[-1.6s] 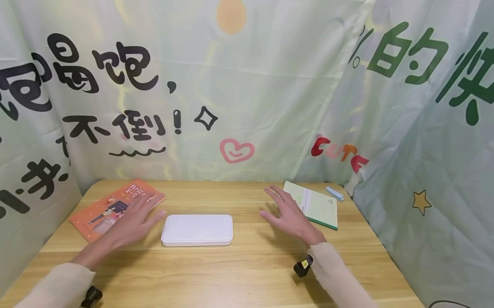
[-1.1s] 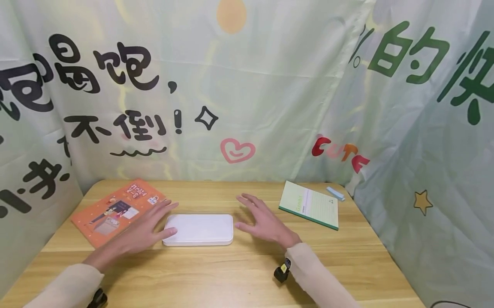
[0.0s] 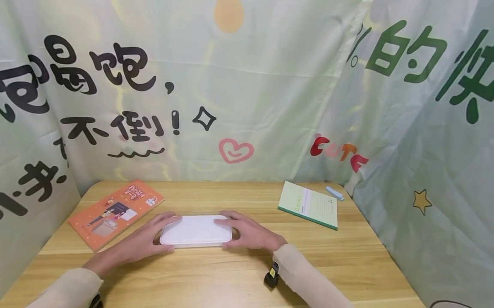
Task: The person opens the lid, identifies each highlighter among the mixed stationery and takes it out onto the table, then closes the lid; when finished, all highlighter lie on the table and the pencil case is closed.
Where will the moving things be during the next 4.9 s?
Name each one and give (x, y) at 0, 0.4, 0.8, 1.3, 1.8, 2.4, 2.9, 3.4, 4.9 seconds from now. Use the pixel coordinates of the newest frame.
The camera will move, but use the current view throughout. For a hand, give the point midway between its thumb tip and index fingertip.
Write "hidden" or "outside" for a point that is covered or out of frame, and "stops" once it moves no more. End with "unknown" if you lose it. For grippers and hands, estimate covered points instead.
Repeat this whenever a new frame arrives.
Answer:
white plastic pencil case: (196, 231) (196, 232) (196, 232) (196, 232) (197, 232) (197, 229) (197, 226) (197, 222) (199, 218)
left hand: (181, 233) (182, 235) (181, 236) (180, 235) (178, 225) (171, 210) (167, 217) (176, 226) (177, 225)
right hand: (221, 235) (220, 236) (220, 235) (220, 233) (222, 230) (228, 221) (226, 221) (227, 217) (220, 230)

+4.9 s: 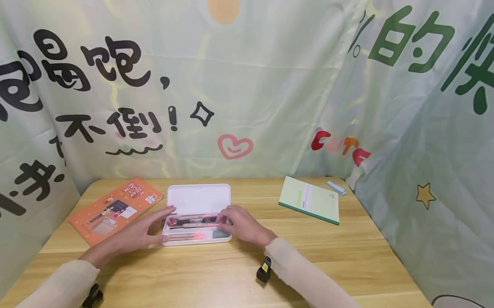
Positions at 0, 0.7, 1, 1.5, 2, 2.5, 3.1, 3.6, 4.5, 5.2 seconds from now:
orange-capped highlighter: (202, 220) (206, 216) (226, 210) (255, 211) (259, 212) (258, 212) (258, 213) (258, 214) (252, 211) (252, 210)
right hand: (220, 228) (226, 219) (243, 210) (272, 211) (275, 214) (274, 215) (275, 215) (274, 215) (268, 214) (268, 213)

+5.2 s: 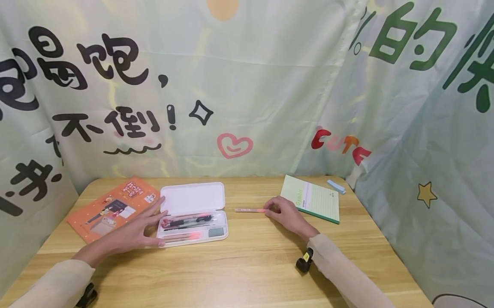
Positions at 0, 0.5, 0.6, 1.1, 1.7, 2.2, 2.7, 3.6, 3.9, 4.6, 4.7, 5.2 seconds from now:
pink-capped highlighter: (182, 235) (182, 235) (182, 235) (182, 235) (182, 235) (183, 236) (183, 237) (211, 212) (233, 207) (254, 216) stops
right hand: (268, 212) (264, 206) (259, 204) (220, 215) (199, 237) (199, 239) (198, 239) (228, 213) (248, 208) (270, 217) stops

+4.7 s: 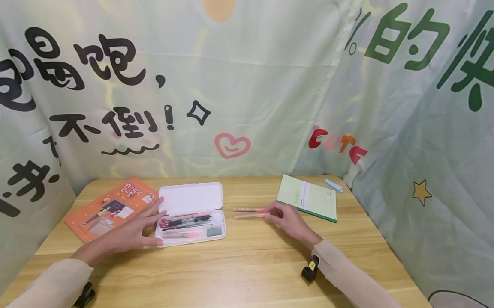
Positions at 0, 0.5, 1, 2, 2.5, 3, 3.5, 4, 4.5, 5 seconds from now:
pink-capped highlighter: hidden hidden hidden hidden (191, 216) (191, 216) (191, 216) (190, 218) (191, 218) (203, 207)
right hand: (268, 217) (269, 219) (269, 220) (267, 219) (249, 205) (218, 200) (208, 213) (205, 220) (207, 219) (217, 208)

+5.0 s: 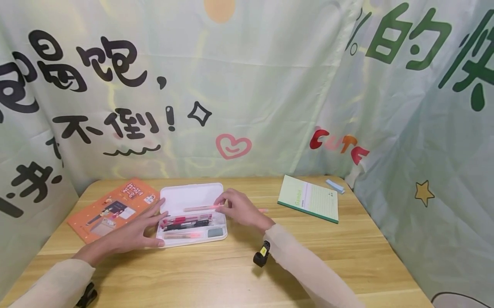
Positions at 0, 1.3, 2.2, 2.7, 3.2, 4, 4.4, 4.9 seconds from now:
pink-capped highlighter: (204, 208) (254, 230) stops
right hand: (218, 209) (269, 230) (271, 232) (271, 233) (271, 233) (223, 223) (198, 234) (196, 241)

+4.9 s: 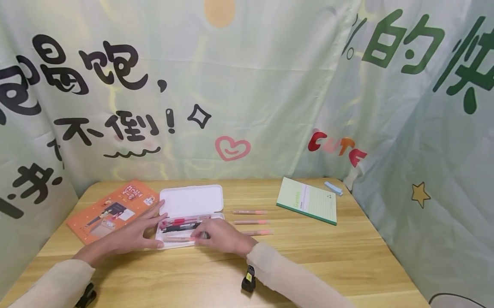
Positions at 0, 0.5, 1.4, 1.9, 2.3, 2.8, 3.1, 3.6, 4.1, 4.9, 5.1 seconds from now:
pink-capped highlighter: (183, 239) (183, 239) (195, 227) (229, 224) (251, 235) (255, 243) (256, 242) (257, 242) (255, 242) (257, 250) (257, 250)
right hand: (195, 242) (196, 243) (209, 228) (247, 226) (264, 236) (268, 244) (268, 244) (268, 242) (267, 242) (272, 232) (272, 232)

